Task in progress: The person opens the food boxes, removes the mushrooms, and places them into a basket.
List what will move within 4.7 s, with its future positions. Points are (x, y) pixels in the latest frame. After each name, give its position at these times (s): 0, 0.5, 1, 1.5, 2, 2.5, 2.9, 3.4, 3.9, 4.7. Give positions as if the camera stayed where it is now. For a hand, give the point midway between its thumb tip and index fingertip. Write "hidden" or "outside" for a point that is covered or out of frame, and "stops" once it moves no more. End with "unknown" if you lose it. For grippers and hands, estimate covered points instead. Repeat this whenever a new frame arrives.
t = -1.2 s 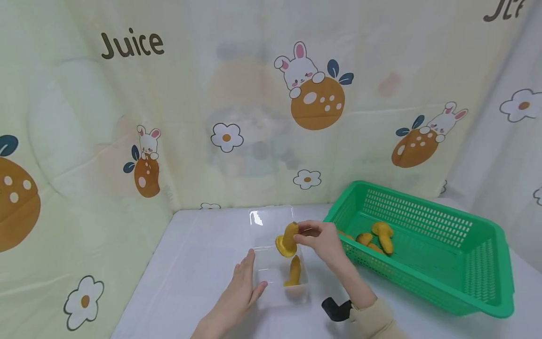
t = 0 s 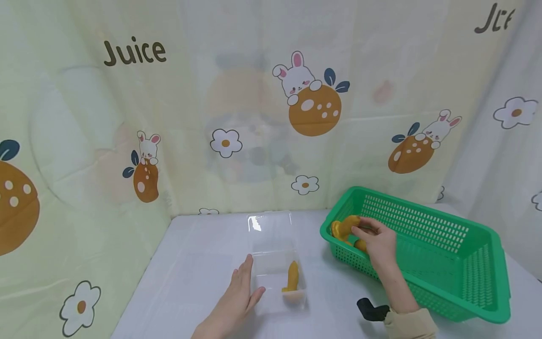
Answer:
yellow toy mushroom: (346, 227) (355, 233) (355, 233) (355, 233) (355, 233) (355, 233) (355, 233) (355, 233) (355, 233) hidden
yellow toy mushroom: (293, 281) (293, 281) (293, 281) (293, 281) (292, 282) (287, 284) (280, 273) (284, 262) (306, 240) (353, 228)
right hand: (360, 222) (363, 219) (325, 230) (290, 260) (295, 273) (296, 280) (286, 270) (292, 257) (316, 236) (361, 225)

